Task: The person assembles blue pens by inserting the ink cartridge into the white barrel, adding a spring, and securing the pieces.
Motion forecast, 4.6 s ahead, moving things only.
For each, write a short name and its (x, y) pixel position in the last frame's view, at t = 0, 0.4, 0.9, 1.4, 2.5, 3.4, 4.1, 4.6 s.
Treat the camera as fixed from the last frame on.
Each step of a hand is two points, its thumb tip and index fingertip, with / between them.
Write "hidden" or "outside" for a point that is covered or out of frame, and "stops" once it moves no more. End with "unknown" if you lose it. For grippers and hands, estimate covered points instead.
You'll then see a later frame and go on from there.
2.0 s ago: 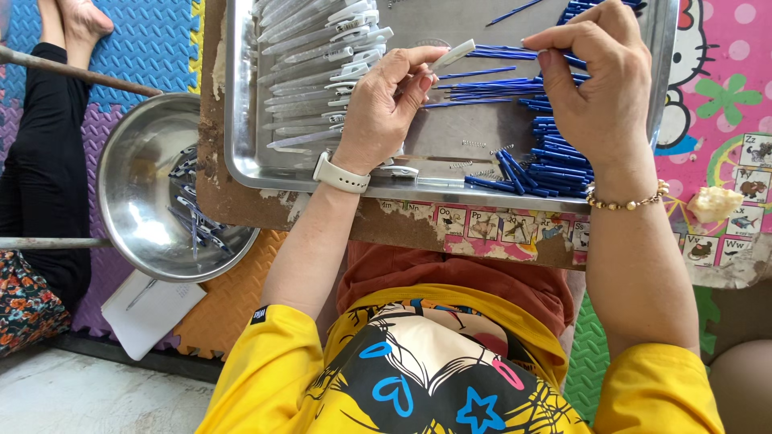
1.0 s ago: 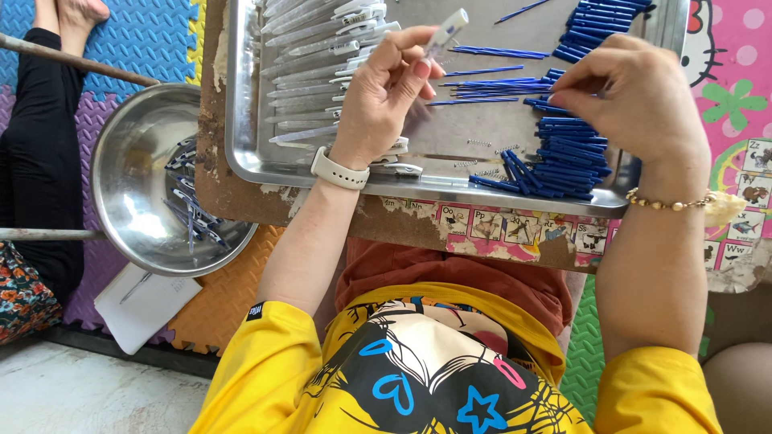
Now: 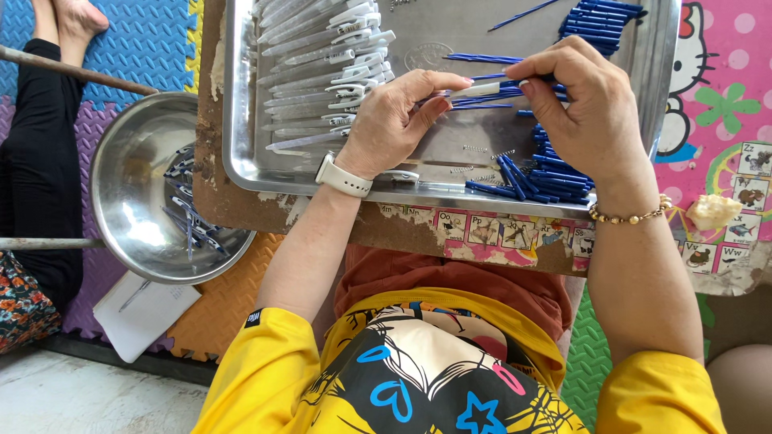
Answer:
white pen barrel: (456, 93) (457, 93) (451, 86) (454, 88) (461, 95) (460, 99) (205, 58) hidden
left hand: (451, 102)/(466, 82) (450, 101)/(465, 84) (446, 99)/(462, 77) (448, 101)/(462, 80) (452, 107)/(468, 85) (447, 109)/(468, 88) (214, 86)/(206, 59) (114, 193)/(91, 177)
right hand: (529, 76)/(514, 70) (522, 81)/(520, 72) (541, 72)/(543, 53) (525, 68)/(530, 66) (503, 80)/(505, 75) (501, 87)/(503, 80) (535, 56)/(533, 63) (524, 66)/(533, 74)

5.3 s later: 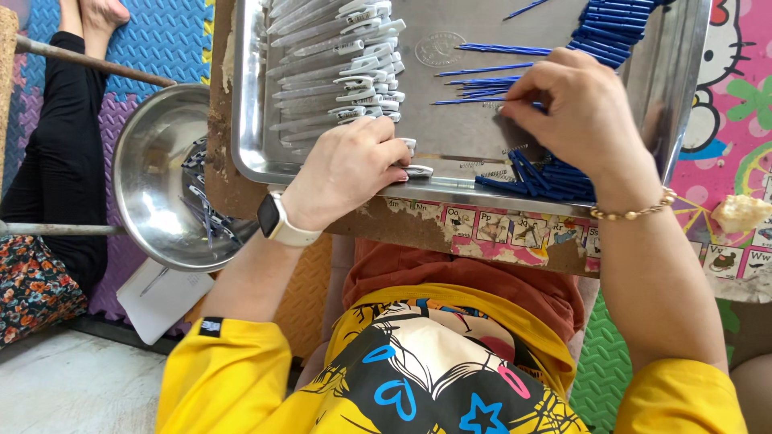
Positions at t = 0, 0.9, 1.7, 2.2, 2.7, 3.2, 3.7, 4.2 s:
white pen barrel: (384, 147) (463, 85) (449, 65) (446, 73) (446, 68) (447, 70) (456, 85) (454, 86)
thin blue ink cartridge: hidden hidden hidden (485, 92) (514, 53) (517, 53) (519, 65) hidden
left hand: (401, 176)/(396, 161) (467, 89)/(468, 78) (449, 82)/(450, 61) (451, 84)/(452, 67) (451, 80)/(451, 61) (451, 81)/(451, 63) (461, 93)/(461, 83) (462, 92)/(463, 82)
right hand: (506, 106)/(513, 101) (518, 84)/(514, 78) (568, 46)/(566, 39) (530, 84)/(543, 82) (544, 48)/(546, 46) (551, 41)/(556, 44) (588, 22)/(552, 44) (520, 80)/(499, 56)

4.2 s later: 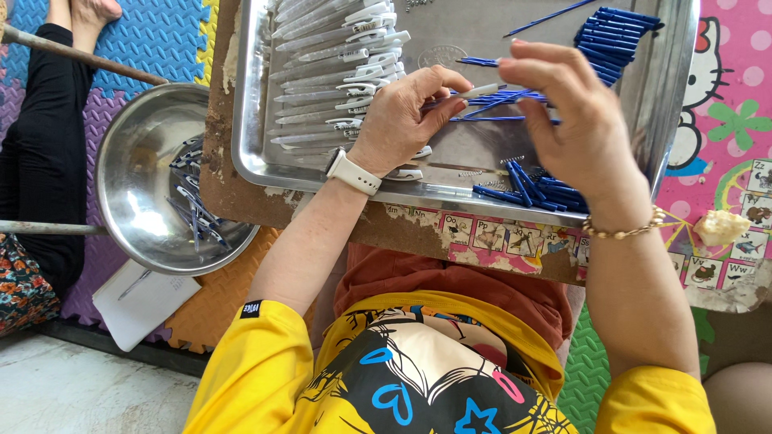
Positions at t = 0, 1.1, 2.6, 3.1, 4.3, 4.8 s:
blue pen plunger: hidden (516, 95) (516, 94) (532, 84) (520, 89) (520, 88)
right hand: (523, 93)/(505, 69) (524, 101)/(524, 93) (531, 91)/(527, 87) (553, 79)/(571, 72) (524, 85)/(538, 85) (527, 84)/(529, 82)

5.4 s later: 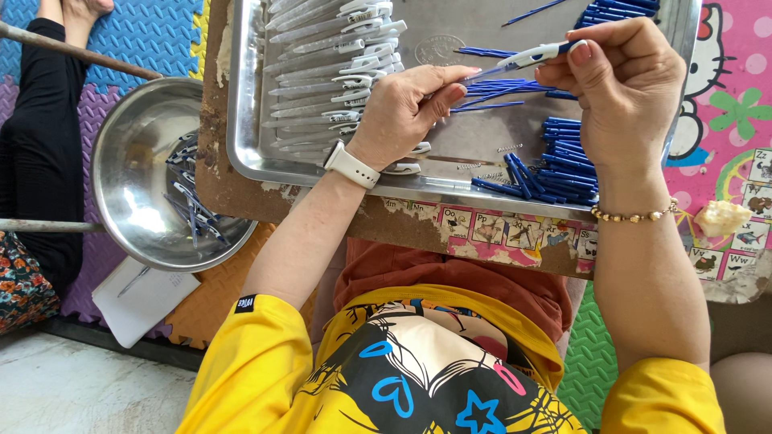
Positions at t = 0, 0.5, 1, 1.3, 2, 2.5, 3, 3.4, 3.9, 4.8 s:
white pen barrel: (509, 64) (510, 69) (513, 72) (215, 74) hidden hidden hidden hidden hidden hidden
white pen barrel: hidden hidden hidden (386, 129) (386, 129) (391, 127) (429, 95) (446, 59) (468, 98) (464, 94)
small metal spring: hidden hidden hidden hidden hidden hidden hidden (503, 149) (504, 130) (506, 92)
left hand: (461, 94)/(474, 73) (463, 97)/(475, 76) (464, 99)/(475, 91) (215, 80)/(210, 60) (143, 170)/(132, 156) (402, 140)/(398, 123) (423, 100)/(419, 96) (444, 67)/(446, 55) (466, 100)/(473, 89) (459, 99)/(471, 88)
right hand: (575, 43)/(575, 40) (567, 48)/(569, 51) (571, 47)/(574, 47) (683, 142)/(697, 125) unknown

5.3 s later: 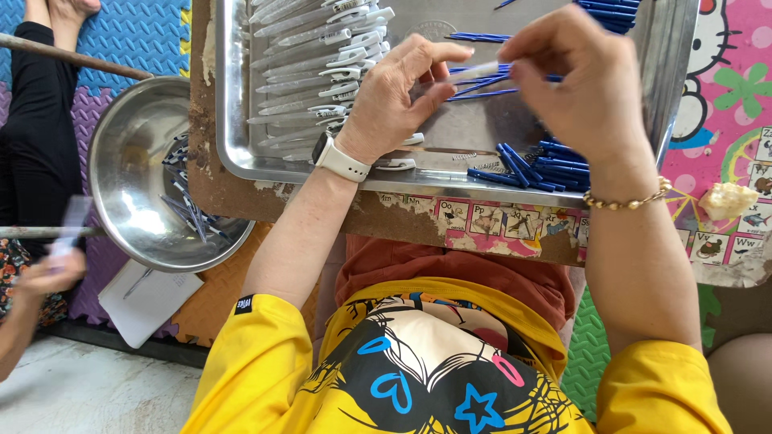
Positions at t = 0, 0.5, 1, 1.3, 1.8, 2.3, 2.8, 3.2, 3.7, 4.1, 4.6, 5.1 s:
white pen barrel: (461, 76) (445, 48) (442, 44) (444, 48) (446, 52) (455, 67) (433, 50) (438, 53) (439, 65) (439, 69) (438, 82) (436, 78)
thin blue ink cartridge: hidden (479, 78) (527, 24) (519, 29) (514, 38) (503, 53) hidden hidden hidden hidden hidden hidden
left hand: (458, 84)/(466, 53) (445, 63)/(451, 39) (442, 59)/(448, 32) (443, 59)/(451, 33) (445, 66)/(451, 37) (452, 74)/(463, 55) (444, 64)/(451, 41) (447, 66)/(455, 45) (451, 73)/(458, 51) (452, 76)/(459, 55) (453, 89)/(448, 86) (450, 83)/(441, 83)
right hand: (518, 65)/(512, 53) (511, 72)/(517, 65) (557, 18)/(565, 18) (551, 17)/(561, 24) (548, 26)/(552, 32) (517, 32)/(521, 40) (563, 49)/(581, 14) (578, 32)/(583, 26) (500, 64)/(502, 52) (490, 83)/(496, 73) (466, 101)/(494, 89) (485, 88)/(474, 84)

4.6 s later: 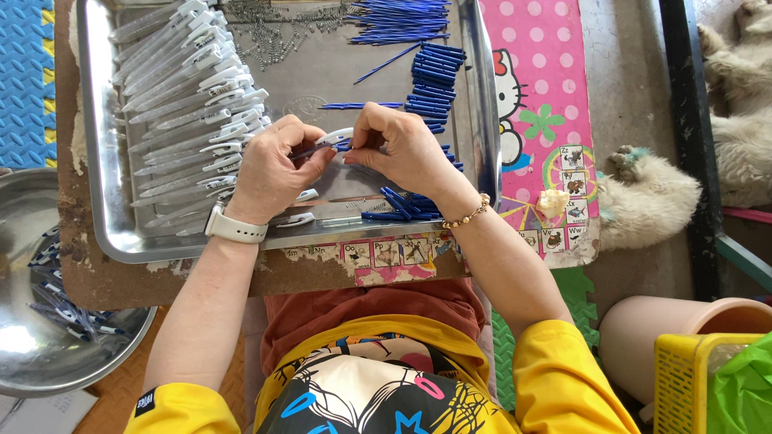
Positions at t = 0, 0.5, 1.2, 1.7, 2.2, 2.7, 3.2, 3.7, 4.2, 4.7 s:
white pen barrel: (321, 143) (315, 142) (311, 132) (311, 133) (317, 140) (348, 118) (355, 119) (353, 127) outside hidden
blue pen plunger: hidden hidden (372, 124) (371, 111) (364, 120) (384, 105) (388, 99) (381, 103) hidden hidden
left hand: (332, 149)/(327, 147) (326, 145)/(320, 146) (322, 140)/(320, 133) (322, 142)/(319, 129) (329, 149)/(329, 138) (323, 145)/(328, 119) (331, 150)/(339, 135) (323, 156)/(335, 152) outside (47, 239)/(40, 223)
right hand: (345, 157)/(364, 146) (358, 145)/(349, 142) (370, 125)/(369, 123) (391, 110)/(389, 106) (368, 122)/(367, 116) (379, 104)/(378, 98) (384, 96)/(384, 93) (378, 100)/(377, 99) (376, 124)/(378, 125) (376, 141)/(376, 133)

